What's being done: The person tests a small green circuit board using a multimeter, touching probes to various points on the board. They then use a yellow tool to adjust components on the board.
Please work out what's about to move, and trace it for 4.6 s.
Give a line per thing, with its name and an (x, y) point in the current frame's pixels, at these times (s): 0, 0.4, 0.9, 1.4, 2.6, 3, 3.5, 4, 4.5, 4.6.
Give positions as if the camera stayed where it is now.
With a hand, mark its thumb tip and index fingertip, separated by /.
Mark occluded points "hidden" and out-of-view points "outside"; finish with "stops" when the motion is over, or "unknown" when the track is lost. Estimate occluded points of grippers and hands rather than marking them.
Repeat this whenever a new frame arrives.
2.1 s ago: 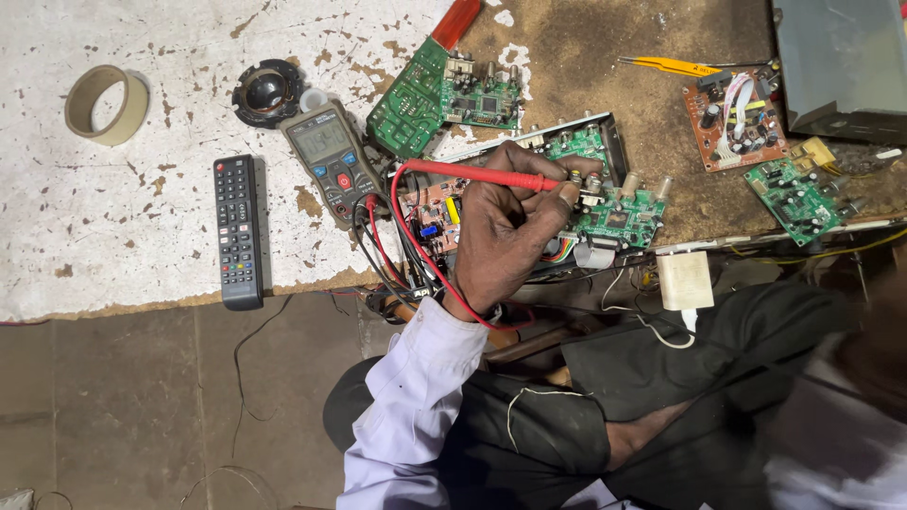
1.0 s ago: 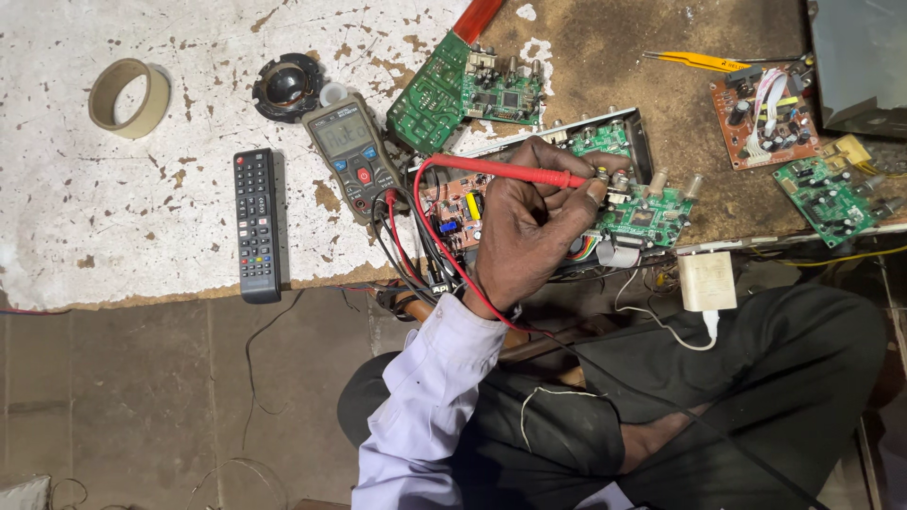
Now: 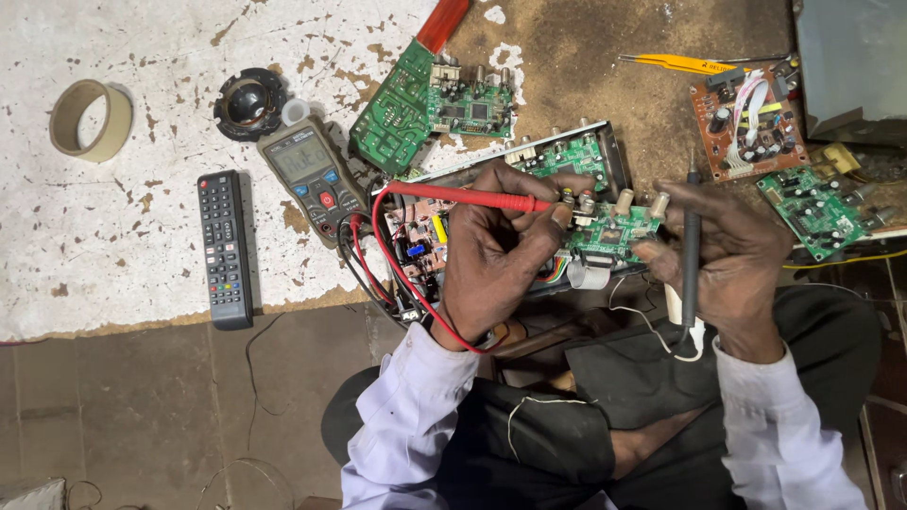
small green circuit board: (614, 234) (627, 273) (599, 304) (600, 309) (598, 222) (598, 225) (597, 226) (591, 235) stops
red multimeter probe: (478, 198) (402, 244) outside hidden (478, 327) (482, 324) (482, 323) (491, 332) stops
black multimeter probe: (692, 248) (724, 324) (670, 348) (678, 350) (706, 242) (705, 245) (703, 247) (694, 244) stops
left hand: (561, 214)/(547, 212) (486, 239)/(478, 234) outside outside (522, 258)/(523, 231) (527, 258)/(524, 220) (526, 261)/(524, 219) (552, 277)/(524, 237) (549, 278)/(526, 224) (548, 279)/(528, 220)
right hand: (644, 245)/(672, 188) (682, 290)/(690, 275) (643, 325)/(634, 323) (646, 318)/(641, 327) (660, 225)/(664, 200) (657, 225)/(662, 191) (655, 225)/(664, 188) (647, 235)/(658, 197) (640, 236)/(662, 201) (641, 240)/(664, 199)

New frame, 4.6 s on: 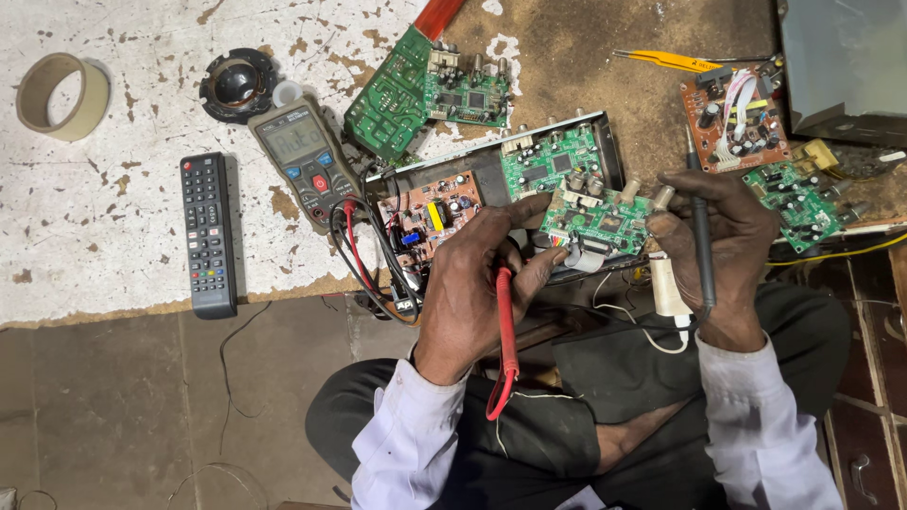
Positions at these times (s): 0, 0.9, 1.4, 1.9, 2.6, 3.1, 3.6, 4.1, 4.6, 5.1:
small green circuit board: (599, 222) (601, 226) (596, 222) (597, 218) (610, 268) (600, 273) (596, 283) (587, 251) (582, 232) (581, 226)
red multimeter probe: (506, 315) (509, 319) (512, 319) (512, 318) (521, 337) (415, 378) (468, 326) (452, 279) (466, 315) (514, 326)
black multimeter probe: (701, 231) (704, 239) (697, 235) (698, 230) (707, 291) (689, 314) (672, 335) (666, 284) (666, 253) (672, 266)
left hand: (562, 259)/(543, 199) (562, 264)/(537, 209) (561, 259)/(540, 199) (564, 256)/(539, 193) (555, 286)/(558, 265) (494, 276)/(518, 270) (553, 299)/(523, 280) (519, 267)/(520, 232) (523, 290)/(533, 264) (588, 325)/(569, 281)
right hand: (650, 223)/(672, 183) (653, 232)/(675, 198) (644, 219)/(666, 191) (645, 216)/(667, 185) (654, 288)/(658, 281) (637, 297)/(639, 300) (626, 297)/(652, 302) (635, 261)/(648, 247) (628, 253)/(637, 227) (609, 265)/(634, 245)

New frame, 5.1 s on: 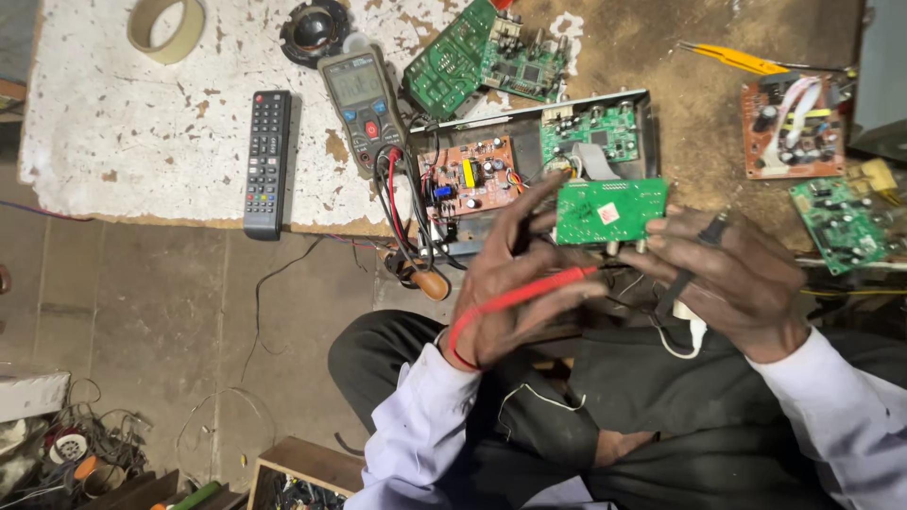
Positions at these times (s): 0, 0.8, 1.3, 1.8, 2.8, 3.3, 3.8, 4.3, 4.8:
red multimeter probe: (529, 292) (529, 295) (523, 287) (524, 287) (537, 277) (540, 273) (541, 272) (540, 272) (523, 286)
black multimeter probe: (692, 265) (733, 276) (728, 279) (741, 277) (741, 250) (740, 238) (740, 240) (741, 243) (743, 277)
left hand: (598, 302)/(588, 259) (591, 275)/(574, 256) (587, 264)/(572, 256) (590, 264)/(567, 260) (592, 264)/(578, 254) (591, 263)/(573, 257) (593, 266)/(579, 256) (592, 265)/(576, 254) (582, 269)/(579, 254)
right hand: (631, 258)/(658, 237) (653, 278)/(677, 238) (665, 238)/(683, 213) (667, 232)/(682, 216) (676, 223)/(697, 212) (684, 216)/(693, 199) (682, 221)/(694, 197) (681, 219)/(686, 195) (672, 230)/(687, 216)

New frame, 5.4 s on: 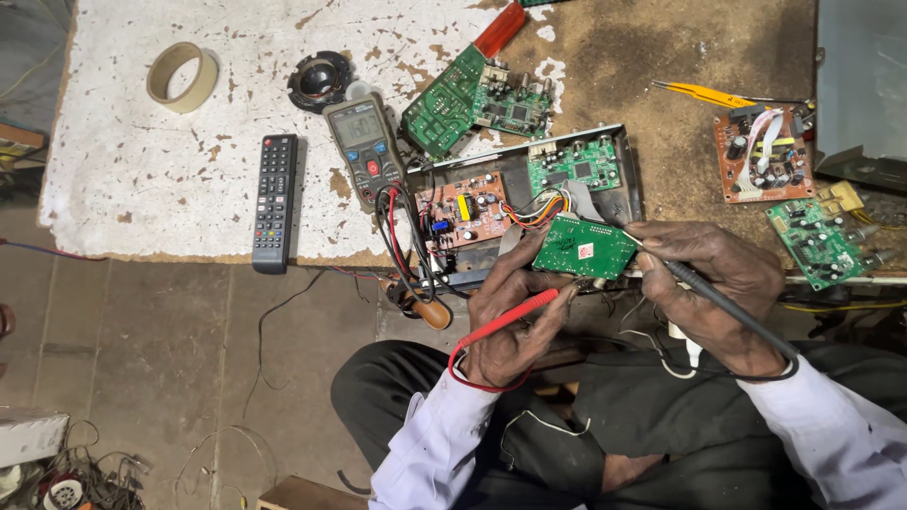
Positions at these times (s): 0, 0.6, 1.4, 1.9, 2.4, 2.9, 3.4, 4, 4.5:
small green circuit board: (587, 248) (588, 244) (599, 232) (589, 243) (588, 251) stops
red multimeter probe: (513, 315) (513, 311) (524, 298) (514, 310) stops
black multimeter probe: (723, 302) (726, 298) (707, 252) (721, 293) (725, 303) (724, 303) (732, 304) (715, 306) (712, 302)
right hand: (646, 260)/(658, 248) (651, 262)/(665, 244) (662, 240)/(671, 230) (649, 256)/(664, 242) (647, 264)/(661, 251) (645, 264)/(657, 250) (651, 262)/(666, 252) (638, 271)/(648, 251) (638, 266)/(648, 245)

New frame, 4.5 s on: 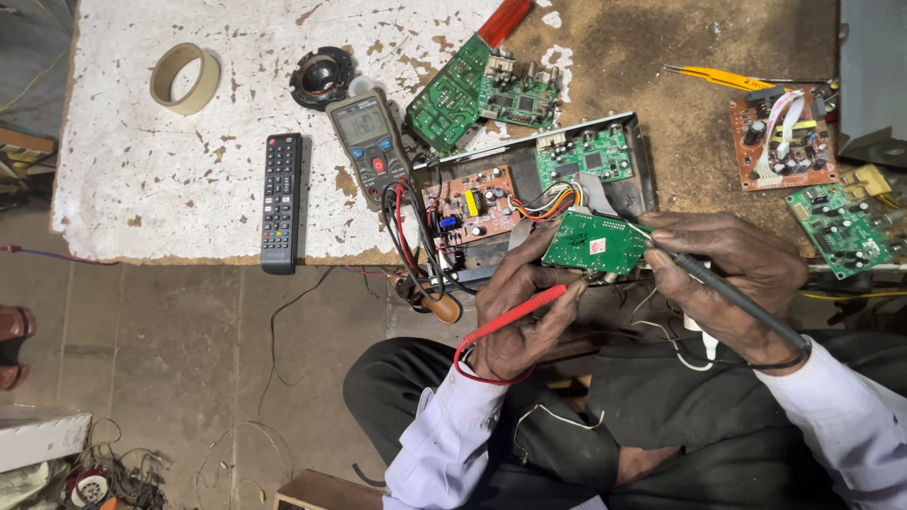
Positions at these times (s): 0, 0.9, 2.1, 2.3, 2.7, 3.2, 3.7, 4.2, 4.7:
black multimeter probe: (734, 296) (741, 298) (742, 291) (742, 291) (728, 274) (726, 275) (756, 302) (758, 309) (726, 300)
right hand: (654, 259)/(665, 237) (655, 249)/(668, 239) (658, 256)/(667, 238) (663, 254)/(673, 239) (667, 249)/(684, 245) (661, 249)/(662, 229) (671, 255)/(685, 251) (668, 270)/(683, 256) (647, 286)/(675, 246)

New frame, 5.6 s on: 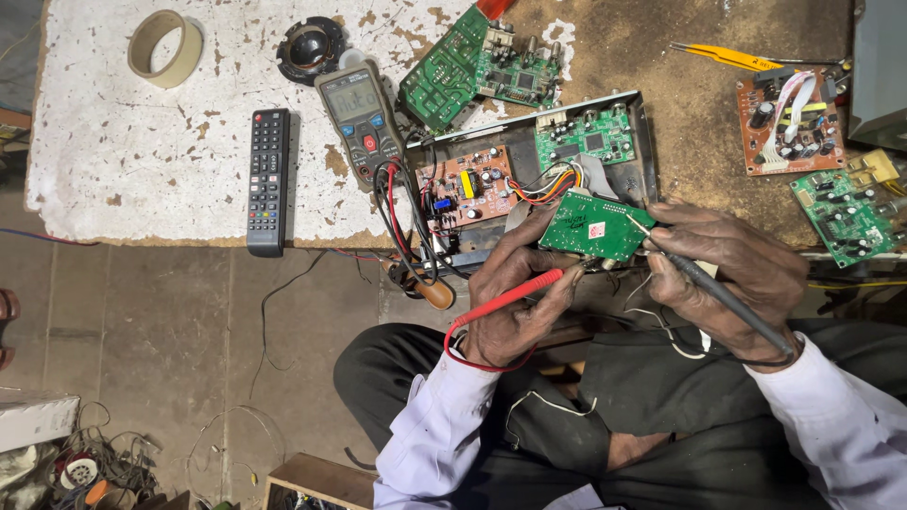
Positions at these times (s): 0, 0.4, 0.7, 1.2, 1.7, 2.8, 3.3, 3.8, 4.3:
small green circuit board: (597, 228) (596, 228) (595, 229) (610, 221) (644, 196) (643, 204) (638, 206) (635, 203) (627, 208)
red multimeter probe: (516, 293) (515, 294) (515, 295) (475, 276) (498, 182) (532, 148) (539, 169) (536, 168) (529, 166)
black multimeter probe: (720, 293) (721, 295) (729, 294) (727, 293) (757, 252) (746, 247) (734, 253) (783, 250) (830, 263)
left hand: (578, 274)/(565, 259) (577, 276)/(566, 260) (578, 276)/(567, 263) (542, 276)/(552, 263) (574, 186)/(578, 179) (613, 170)/(618, 157) (618, 180)/(623, 177) (610, 177)/(622, 174) (607, 176)/(617, 171)
right hand: (647, 260)/(666, 236) (646, 265)/(663, 237) (654, 263)/(666, 235) (676, 251)/(697, 218) (713, 201)/(724, 175) (694, 197)/(706, 171) (690, 197)/(702, 172) (775, 243)/(760, 163) (737, 239)/(761, 223)

